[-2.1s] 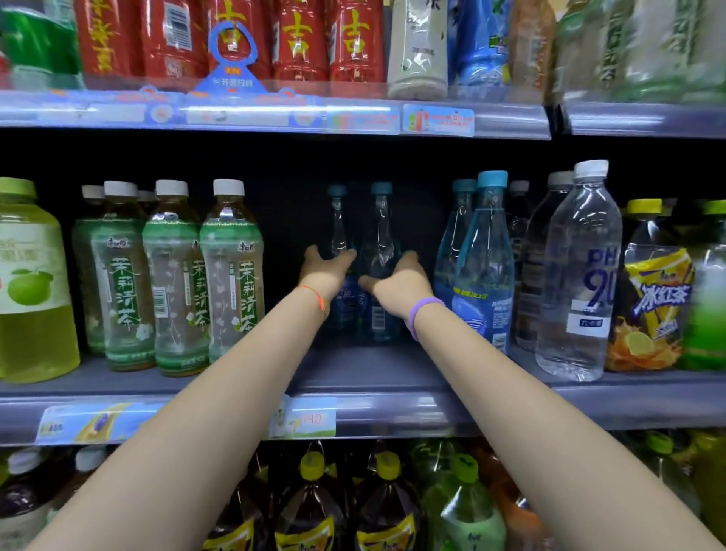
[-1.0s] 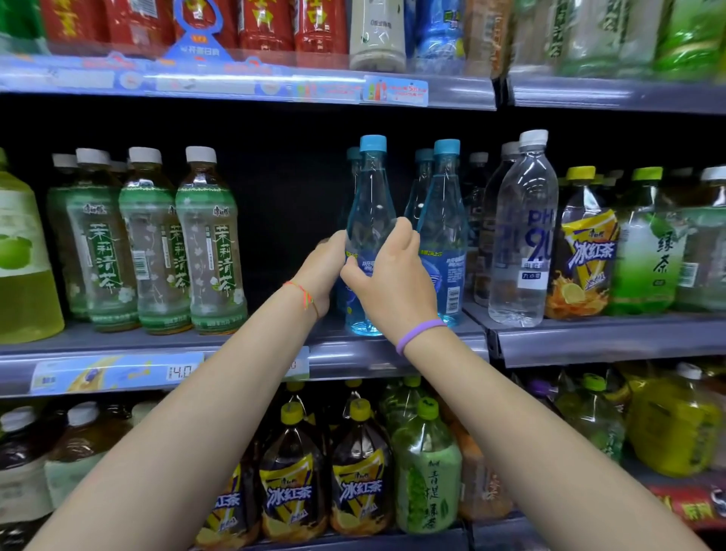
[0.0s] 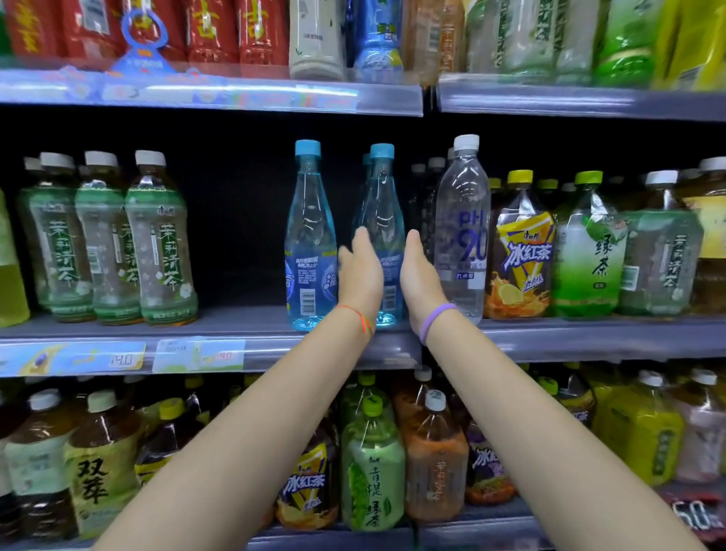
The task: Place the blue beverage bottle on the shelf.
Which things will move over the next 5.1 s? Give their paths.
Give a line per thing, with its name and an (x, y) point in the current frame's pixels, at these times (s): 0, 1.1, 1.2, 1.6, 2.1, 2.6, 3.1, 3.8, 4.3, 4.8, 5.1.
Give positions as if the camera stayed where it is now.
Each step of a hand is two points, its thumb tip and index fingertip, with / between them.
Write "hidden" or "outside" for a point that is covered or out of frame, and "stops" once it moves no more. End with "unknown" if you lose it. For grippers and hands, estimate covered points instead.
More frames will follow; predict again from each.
white-capped jasmine green tea bottle: (160, 240) (160, 240) (160, 240) (160, 240) (160, 240) (166, 239) (230, 240) (256, 234) (233, 233) (224, 239) (225, 236)
white-capped jasmine green tea bottle: (109, 240) (109, 240) (109, 240) (109, 240) (109, 240) (101, 237) (161, 240) (205, 241) (242, 242) (227, 241) (227, 239)
left hand: (362, 229)/(350, 244) (277, 222)/(270, 206) (277, 224)/(302, 235) (297, 234)/(330, 244) (217, 217)/(240, 213) (99, 251)/(59, 213) (163, 252)/(125, 223) (199, 258)/(202, 259) (246, 263)/(241, 241) (169, 226)/(171, 214) (71, 244)/(33, 218)
right hand: (409, 231)/(402, 244) (337, 243)/(327, 200) (302, 268)/(291, 227) (301, 276)/(299, 227) (271, 255)/(259, 224) (115, 264)/(187, 246) (184, 262)/(232, 256) (235, 250)/(242, 259) (242, 225)/(237, 245) (177, 217)/(229, 193) (105, 256)/(109, 248)

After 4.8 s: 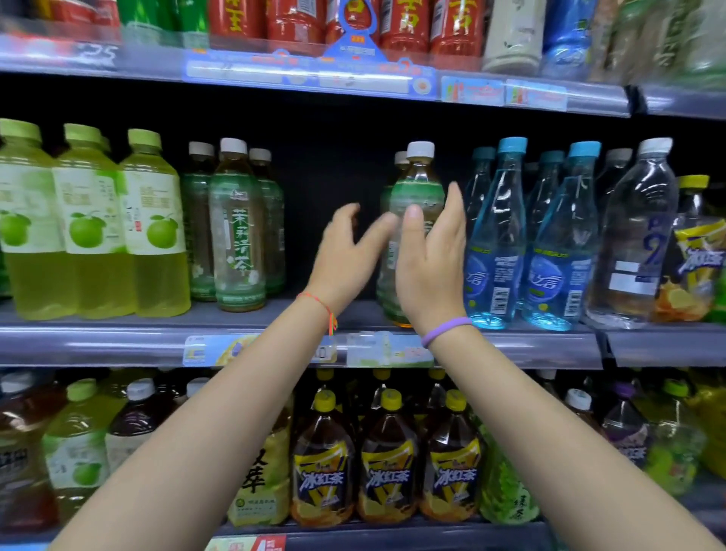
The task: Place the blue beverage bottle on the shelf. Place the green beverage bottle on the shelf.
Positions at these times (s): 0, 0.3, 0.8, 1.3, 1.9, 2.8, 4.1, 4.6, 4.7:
white-capped jasmine green tea bottle: (237, 227) (237, 227) (295, 229) (326, 228) (318, 228) (297, 221) (285, 215) (308, 217) (311, 216)
white-capped jasmine green tea bottle: (269, 223) (269, 223) (269, 223) (266, 220) (270, 227) (326, 230) (328, 232) (339, 230) (340, 229)
left hand: (380, 219)/(350, 206) (262, 233)/(218, 204) (270, 228)/(268, 219) (286, 237)/(242, 225) (270, 230)/(255, 219) (314, 237)/(302, 227) (319, 238)/(334, 247) (332, 241)/(343, 249) (324, 249)/(339, 253)
right hand: (408, 211)/(438, 187) (305, 247)/(304, 239) (273, 260)/(314, 249) (310, 261)/(346, 249) (320, 269)/(343, 259) (304, 276)/(345, 245) (300, 283)/(334, 260) (312, 284)/(350, 252) (316, 285)/(359, 231)

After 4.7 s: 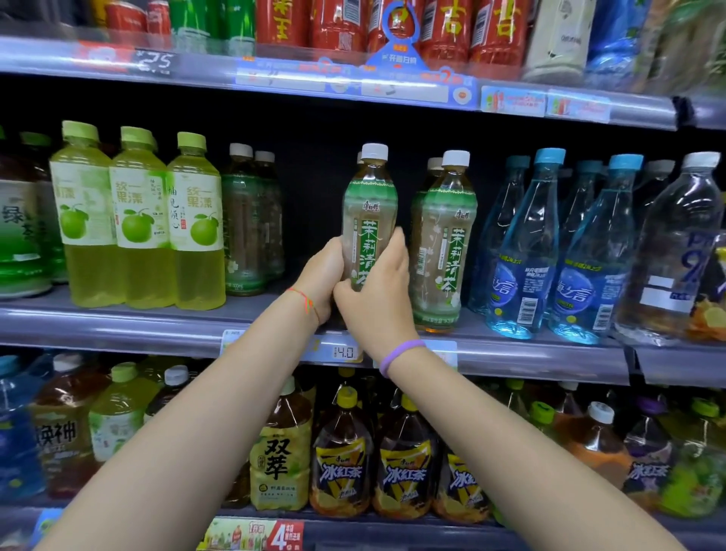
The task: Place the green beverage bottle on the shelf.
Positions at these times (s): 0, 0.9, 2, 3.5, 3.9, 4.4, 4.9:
white-capped jasmine green tea bottle: (243, 220) (239, 219) (302, 227) (279, 230) (291, 229) stops
white-capped jasmine green tea bottle: (271, 218) (271, 218) (260, 213) (274, 222) (280, 221) (286, 222) (290, 222)
left hand: (353, 251)/(368, 257) (207, 250)/(200, 194) (275, 237)/(248, 220) (268, 252)/(288, 245) (281, 234)/(300, 245) (282, 232)/(298, 243) (136, 245)/(127, 208)
right hand: (345, 287)/(388, 235) (222, 252)/(270, 240) (288, 255)/(327, 244) (253, 268)/(297, 258) (266, 269)/(303, 260) (285, 266)/(324, 213) (163, 267)/(202, 239)

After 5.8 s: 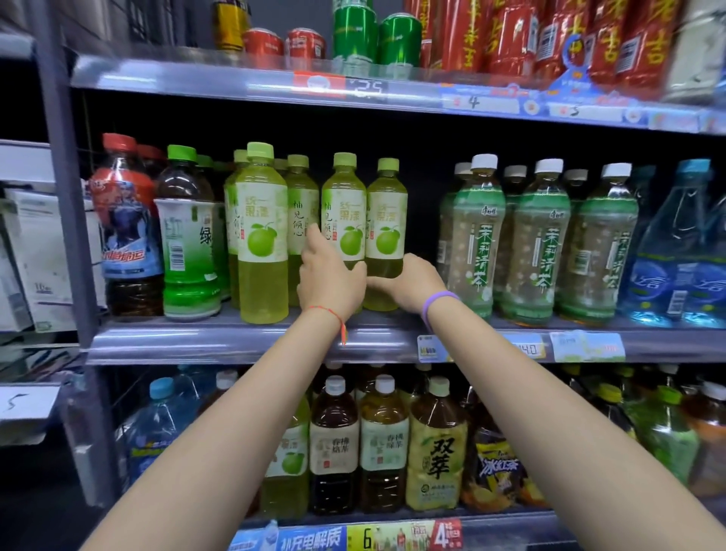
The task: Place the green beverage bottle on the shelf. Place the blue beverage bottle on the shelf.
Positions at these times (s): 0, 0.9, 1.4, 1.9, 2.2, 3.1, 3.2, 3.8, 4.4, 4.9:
lime-green fruit drink bottle: (344, 233) (391, 237) (404, 238) stops
lime-green fruit drink bottle: (261, 234) (261, 234) (261, 234) (267, 235) (320, 235) (340, 235) (343, 234) stops
lime-green fruit drink bottle: (235, 227) (235, 227) (235, 227) (235, 227) (235, 227) (235, 227) (235, 227) (235, 227) (238, 227) (277, 231)
lime-green fruit drink bottle: (299, 229) (299, 229) (299, 229) (299, 229) (299, 229) (321, 227) (324, 225) (327, 226) hidden hidden
left hand: (360, 262)/(312, 222) (391, 275)/(370, 243) (370, 272)/(371, 243) (287, 259)/(239, 227) (296, 259)/(296, 236) (318, 219)/(324, 238) (320, 219)/(336, 238) (334, 226)/(357, 234) (269, 257)/(243, 220) (252, 223)/(278, 235)
right hand: (352, 273)/(374, 277) (383, 275)/(397, 272) (392, 263)/(415, 232) (302, 291)/(314, 250) (298, 273)/(333, 245) (321, 274)/(363, 247) (321, 278)/(363, 249) (335, 285)/(369, 236) (285, 233)/(267, 245) (305, 221)/(291, 238)

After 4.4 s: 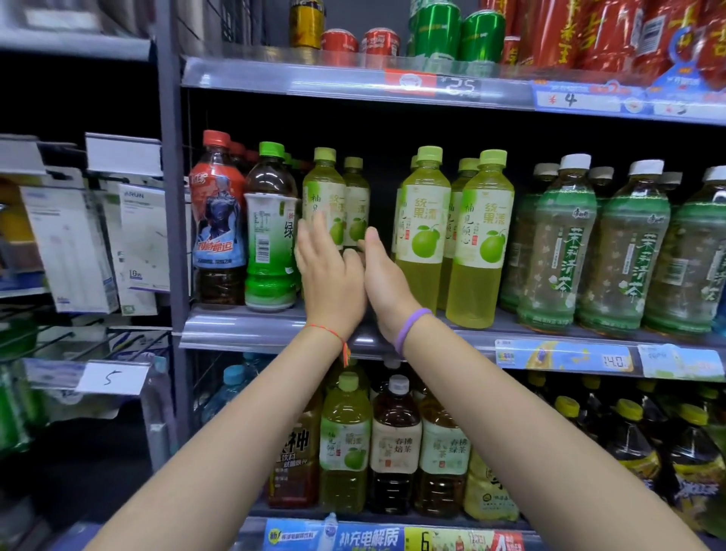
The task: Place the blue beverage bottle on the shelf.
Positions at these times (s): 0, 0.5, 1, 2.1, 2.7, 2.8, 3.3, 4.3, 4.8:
lime-green fruit drink bottle: (458, 233) (458, 233) (458, 233) (458, 233) (457, 229) (453, 229) (448, 227) (427, 222) (436, 228)
lime-green fruit drink bottle: (481, 240) (481, 240) (481, 240) (481, 240) (474, 240) (468, 239) (465, 239) (443, 236) (443, 237)
lime-green fruit drink bottle: (422, 234) (422, 234) (422, 234) (422, 234) (422, 233) (423, 233) (423, 235) (397, 232) (397, 234)
lime-green fruit drink bottle: (324, 222) (353, 227) stops
lime-green fruit drink bottle: (355, 218) (355, 218) (355, 218) (355, 218) (355, 218) (355, 218) (355, 218) (363, 169) (365, 173)
left hand: (347, 252)/(323, 215) (328, 219)/(348, 232) (326, 218)/(356, 221) (438, 254)/(424, 207) (444, 258)/(395, 196) (445, 260)/(398, 198) (387, 227)/(338, 196) (388, 247)/(345, 206) (581, 259)/(541, 215)
right hand: (366, 230)/(343, 241) (380, 218)/(360, 235) (375, 228)/(350, 238) (503, 205)/(506, 197) (494, 230)/(461, 238) (488, 232)/(458, 239) (483, 235)/(461, 244) (464, 237)/(440, 247) (663, 213)/(682, 193)

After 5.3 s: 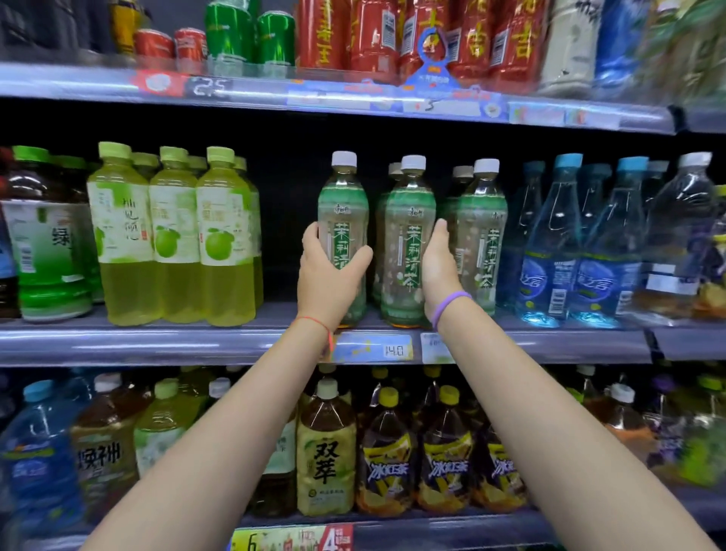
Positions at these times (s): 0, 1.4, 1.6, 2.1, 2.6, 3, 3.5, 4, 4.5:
blue-capped blue water bottle: (523, 236) (523, 236) (523, 236) (523, 236) (523, 236) (523, 236) (523, 236) (532, 223) hidden
white-capped jasmine green tea bottle: (453, 233) (453, 233) (453, 233) (456, 235) (436, 233) (430, 234) (423, 236) (416, 238) (416, 238)
white-capped jasmine green tea bottle: (480, 241) (480, 241) (480, 241) (476, 244) (459, 241) (420, 240) stops
white-capped jasmine green tea bottle: (385, 236) (360, 230) (371, 229) (398, 224) stops
white-capped jasmine green tea bottle: (408, 242) (375, 240) stops
white-capped jasmine green tea bottle: (341, 239) (322, 235) stops
left hand: (369, 246)/(318, 220) (359, 240)/(316, 202) (405, 248)/(380, 198) (488, 273)/(458, 230) (454, 274)/(432, 227) (397, 282)/(389, 237) (475, 268)/(471, 252) (557, 222)/(519, 229) (527, 228)/(539, 243)
right hand: (440, 224)/(431, 245) (414, 221)/(396, 224) (477, 201)/(461, 193) (492, 226)/(453, 243) (461, 237)/(448, 251) (431, 236)/(416, 252) (521, 192)/(505, 183) (656, 198)/(628, 204) (607, 220)/(567, 236)

